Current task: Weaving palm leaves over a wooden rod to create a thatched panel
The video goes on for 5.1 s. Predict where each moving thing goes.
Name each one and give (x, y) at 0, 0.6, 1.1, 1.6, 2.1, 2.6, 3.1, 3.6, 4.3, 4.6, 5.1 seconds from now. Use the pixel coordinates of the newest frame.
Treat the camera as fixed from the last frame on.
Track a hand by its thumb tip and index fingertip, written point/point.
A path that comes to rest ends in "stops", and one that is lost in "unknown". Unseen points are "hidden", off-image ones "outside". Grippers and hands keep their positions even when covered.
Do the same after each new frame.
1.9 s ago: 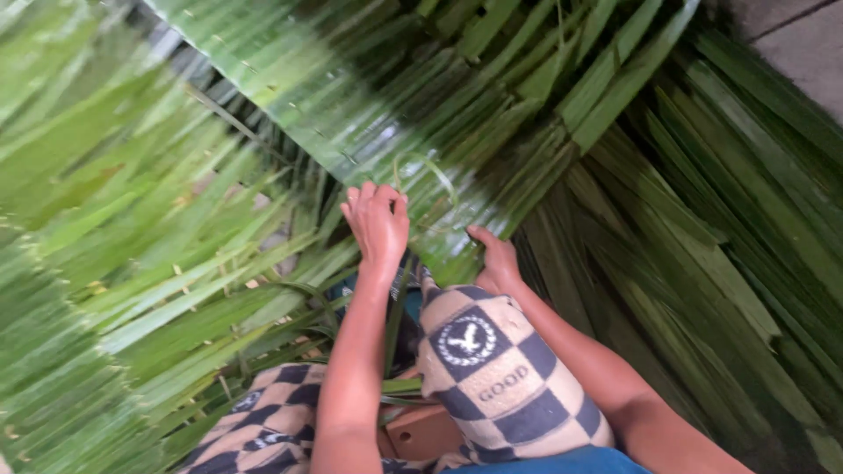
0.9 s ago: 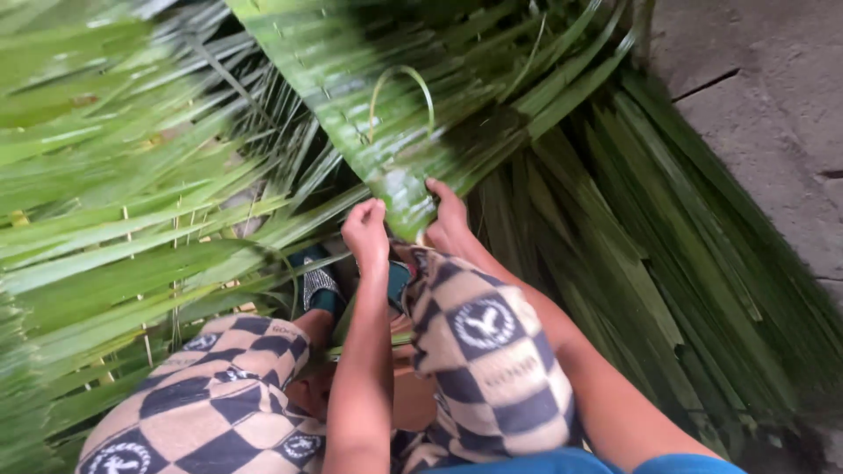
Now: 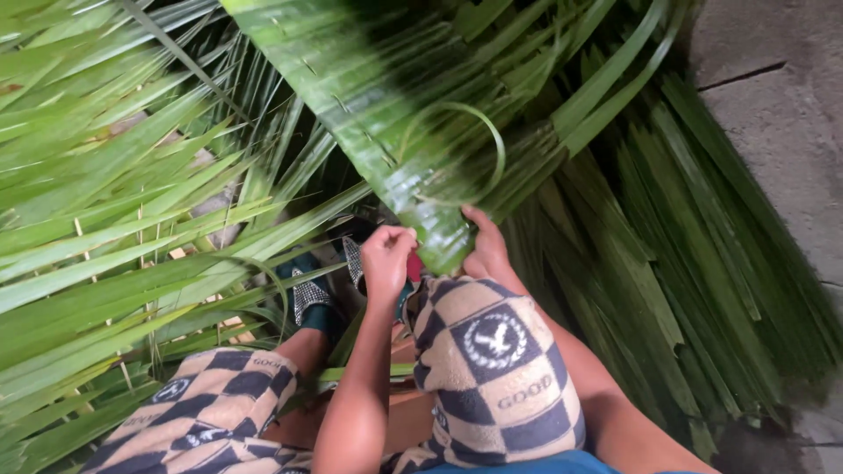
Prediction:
woven palm leaf panel: (415, 99) (416, 92) (367, 105) (364, 104) (366, 107) (364, 120) (364, 120) (373, 117) (359, 114) (360, 114) (370, 114)
wooden rod: (442, 254) (438, 243) (427, 278) (423, 273) (420, 268) (415, 266) (409, 261) (407, 255) (401, 250) (410, 257) (411, 257)
folded palm leaf: (487, 204) (464, 175) (460, 197) (459, 194) (451, 191) (438, 194) (438, 190) (446, 185) (437, 176) (444, 198) (442, 178)
left hand: (415, 236)/(415, 237) (383, 162)/(386, 176) (376, 215)/(374, 226) (376, 237)/(363, 232) (364, 223)/(358, 223) (370, 254)/(369, 254) (367, 232)/(367, 237) (363, 220)/(365, 231) (362, 214)/(358, 208) (365, 204)/(360, 215) (365, 216)/(367, 220)
right hand: (464, 205)/(468, 210) (441, 161)/(449, 170) (427, 204)/(435, 212) (429, 201)/(444, 207) (421, 198)/(433, 208) (414, 198)/(431, 204) (409, 195)/(424, 200) (410, 186)/(423, 197) (397, 185)/(414, 185) (403, 206)/(420, 201) (406, 192)/(419, 194)

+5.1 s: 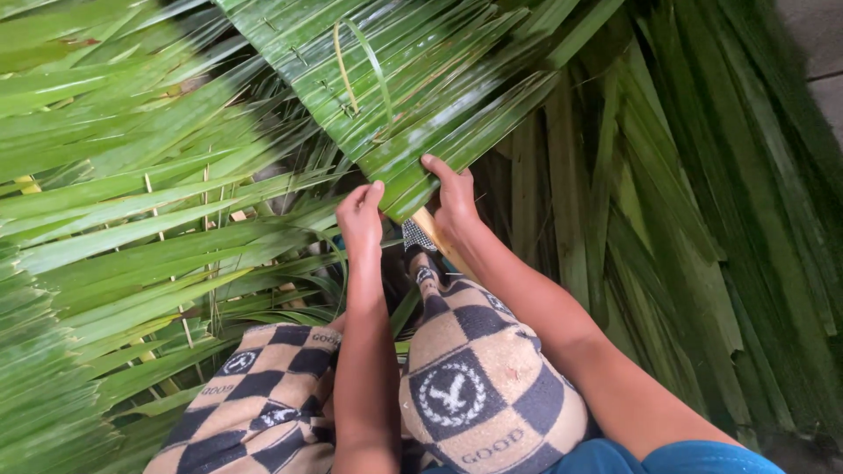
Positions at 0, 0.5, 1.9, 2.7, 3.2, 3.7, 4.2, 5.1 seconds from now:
folded palm leaf: (468, 142) (465, 148) (473, 159) (473, 155) (474, 155) (469, 153) (462, 155) (460, 148)
left hand: (381, 183)/(383, 187) (376, 195)/(379, 202) (377, 187)/(377, 191) (385, 164)/(384, 174) (376, 173)/(373, 174) (373, 169)/(363, 183) (371, 191)/(364, 191) (376, 186)/(360, 184)
right hand: (427, 158)/(441, 159) (431, 161)/(441, 164) (443, 168)/(457, 170) (439, 168)/(451, 170) (435, 162)/(447, 166) (438, 157)/(448, 159) stops

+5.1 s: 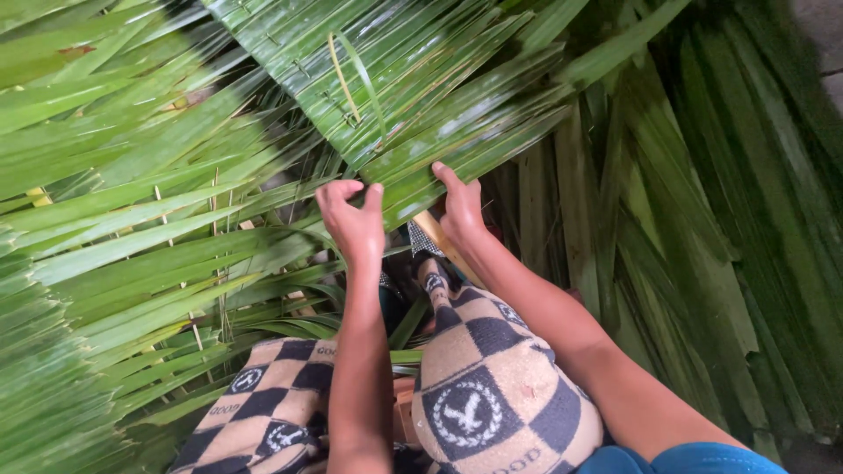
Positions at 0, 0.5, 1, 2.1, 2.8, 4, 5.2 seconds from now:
woven palm leaf panel: (382, 72) (380, 67) (386, 71) (361, 78) (348, 61) (361, 64) (359, 58)
wooden rod: (433, 233) (432, 231) (432, 228) (441, 249) (439, 252) (437, 246) (439, 243)
folded palm leaf: (461, 151) (483, 144) (467, 137) (461, 143) (454, 137) (457, 139) (468, 141)
left hand: (377, 190)/(361, 189) (404, 152)/(367, 94) (386, 190)/(379, 198) (388, 162)/(378, 165) (386, 164)/(380, 176) (378, 157)/(375, 165) (389, 166)/(369, 163)
right hand: (433, 160)/(447, 160) (435, 161)/(446, 162) (450, 137)/(458, 149) (429, 152)/(434, 155) (437, 138)/(445, 141) (428, 146)/(439, 147) (438, 154)/(442, 158)

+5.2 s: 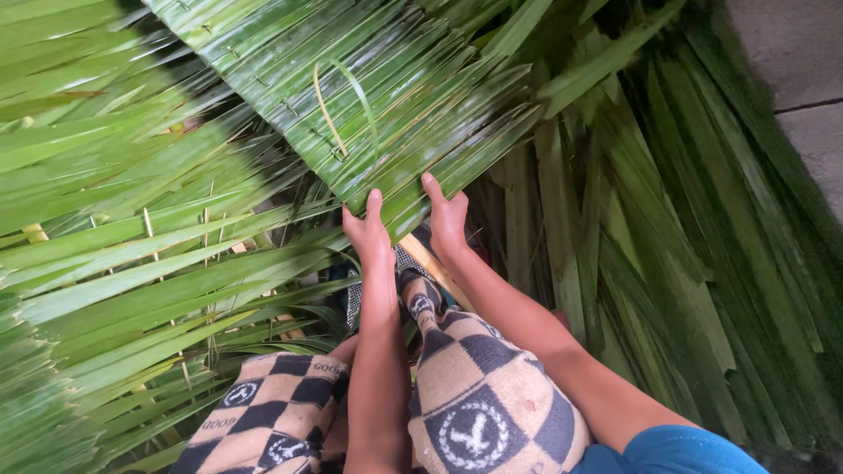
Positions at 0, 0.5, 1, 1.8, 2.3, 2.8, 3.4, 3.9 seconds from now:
woven palm leaf panel: (349, 86) (356, 83) (366, 88) (369, 94) (371, 94) (372, 92) (371, 84) (370, 75)
folded palm leaf: (454, 165) (442, 160) (448, 156) (444, 161) (446, 157) (453, 156) (453, 149) (460, 145)
left hand: (378, 189)/(359, 185) (331, 192)/(342, 191) (333, 178)/(323, 177) (367, 175)/(344, 182) (368, 183)/(357, 181) (367, 169)/(349, 179) (384, 179)/(370, 184) (384, 173)/(374, 174)
right hand: (426, 177)/(430, 180) (425, 169)/(436, 172) (426, 169)/(436, 174) (418, 167)/(433, 169) (410, 168)/(424, 171) (428, 169)/(434, 174) (423, 166)/(434, 170) (424, 160)/(435, 167)

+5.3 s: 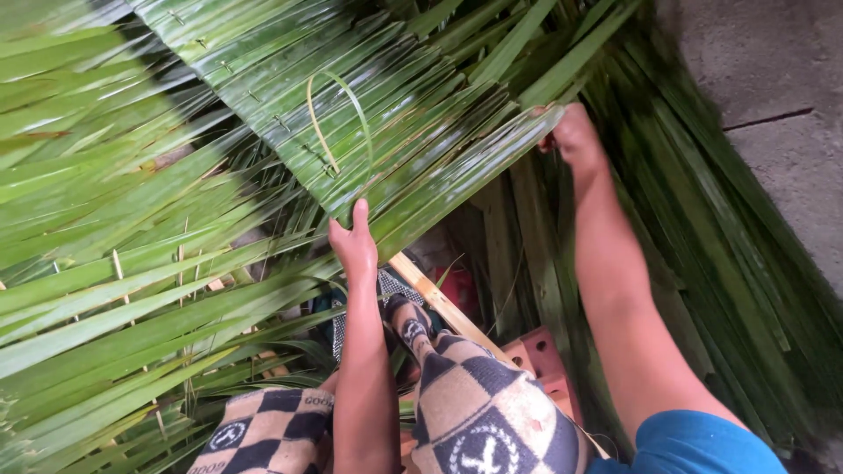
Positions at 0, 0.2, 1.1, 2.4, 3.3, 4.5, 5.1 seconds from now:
woven palm leaf panel: (342, 92) (336, 85) (340, 93) (334, 103) (355, 104) stops
wooden rod: (439, 303) (440, 297) (407, 278) (409, 288) (415, 274) (401, 276) (404, 278)
folded palm leaf: (461, 178) (462, 172) (456, 173) (430, 186) (437, 176) (436, 181) (431, 187)
left hand: (364, 198)/(350, 196) (362, 196)/(345, 195) (366, 201)/(347, 201) (351, 206)/(338, 216) (343, 197)/(349, 195) (364, 202)/(355, 203) (310, 147)/(289, 132)
right hand: (536, 110)/(538, 117) (547, 121)/(544, 122) (391, 216)/(398, 213) (391, 203)/(403, 201) (406, 182)/(419, 183) (387, 190)/(402, 194) (389, 193)/(405, 200)

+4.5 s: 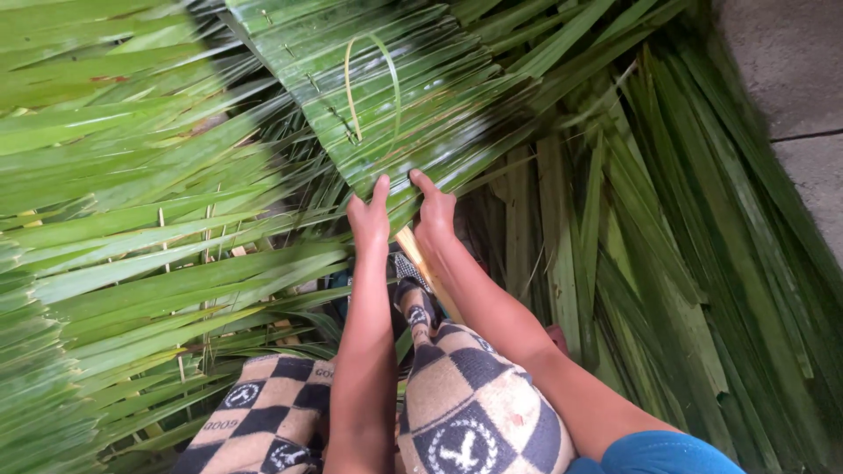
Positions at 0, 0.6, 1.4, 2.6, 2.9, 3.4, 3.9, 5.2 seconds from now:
woven palm leaf panel: (389, 86) (387, 83) (385, 88) (393, 72) (387, 72) (394, 69) stops
thin stitching strip: (373, 37) (373, 37) (373, 37) (373, 37) (373, 37) (358, 17) (380, 78) (395, 128)
left hand: (388, 179)/(377, 179) (340, 117)/(321, 99) (376, 192)/(372, 191) (379, 169)/(363, 180) (383, 174)/(374, 176) (366, 119)/(364, 117) (357, 143)/(363, 148) (381, 166)/(379, 175)

